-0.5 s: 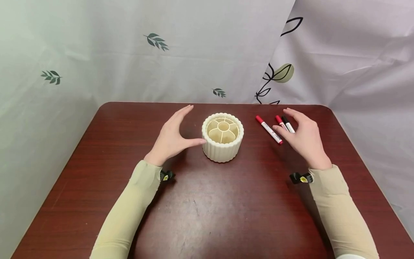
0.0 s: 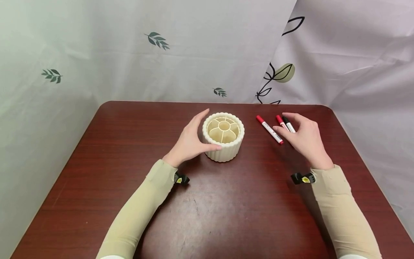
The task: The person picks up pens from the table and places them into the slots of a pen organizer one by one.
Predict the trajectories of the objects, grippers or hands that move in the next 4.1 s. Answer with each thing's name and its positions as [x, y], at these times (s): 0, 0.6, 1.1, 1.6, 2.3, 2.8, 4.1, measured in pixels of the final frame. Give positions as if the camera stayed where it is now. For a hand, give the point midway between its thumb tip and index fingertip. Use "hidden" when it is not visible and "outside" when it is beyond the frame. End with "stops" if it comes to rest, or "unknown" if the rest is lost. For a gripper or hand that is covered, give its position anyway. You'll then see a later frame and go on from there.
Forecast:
red-capped marker: [270, 129] [270, 129] [269, 129] [269, 129] [270, 126] [268, 122] [253, 116]
right hand: [278, 120] [276, 126] [275, 136] [277, 135] [280, 127] [280, 120] [261, 100]

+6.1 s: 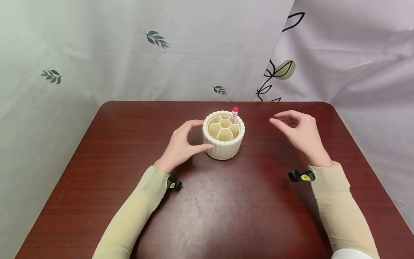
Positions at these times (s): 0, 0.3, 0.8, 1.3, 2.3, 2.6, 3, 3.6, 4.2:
red-capped marker: [288, 133] [288, 133] [288, 133] [284, 127] [281, 128] [280, 127] [278, 120] [269, 124] [268, 108]
left hand: [206, 135] [207, 131] [217, 127] stops
right hand: [273, 118] [288, 119] [293, 128] [291, 133] [287, 139] [289, 136] [288, 127] [284, 120] [285, 94]

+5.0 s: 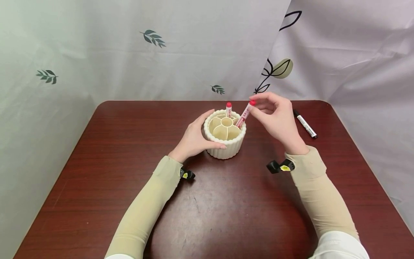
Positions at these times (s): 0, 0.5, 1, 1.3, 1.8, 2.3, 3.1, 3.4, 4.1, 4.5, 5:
red-capped marker: [245, 115] [241, 120] [223, 109] stops
black-capped marker: hidden [292, 128] [292, 128] [292, 128] [292, 128] [292, 128] [292, 128] [291, 127] [291, 127] [293, 117] [281, 120]
left hand: [217, 127] [217, 127] [209, 133] [209, 132] [218, 128] stops
right hand: [249, 102] [240, 113] [254, 112] [261, 113] [272, 114] [291, 112] [298, 124] [295, 130] [295, 133] [299, 122] [291, 117]

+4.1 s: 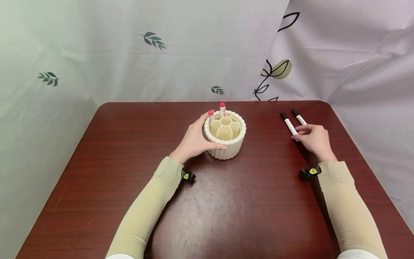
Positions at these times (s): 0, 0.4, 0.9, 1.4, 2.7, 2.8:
black-capped marker: [290, 127] [292, 117] [281, 120] [277, 115] [247, 110] [245, 112]
right hand: [295, 133] [298, 122] [290, 117] [288, 108] [249, 101] [246, 102]

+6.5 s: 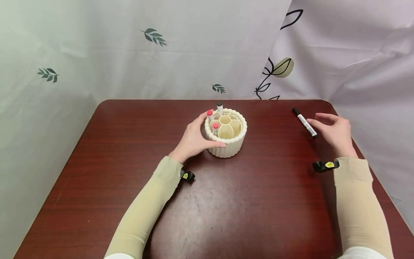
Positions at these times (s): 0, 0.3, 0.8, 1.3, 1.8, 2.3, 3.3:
black-capped marker: [305, 123] [305, 123] [305, 122] [306, 120] [305, 113] [294, 107] [266, 97]
right hand: [313, 117] [310, 123] [310, 129] [311, 127] [313, 115] [304, 105] [274, 86]

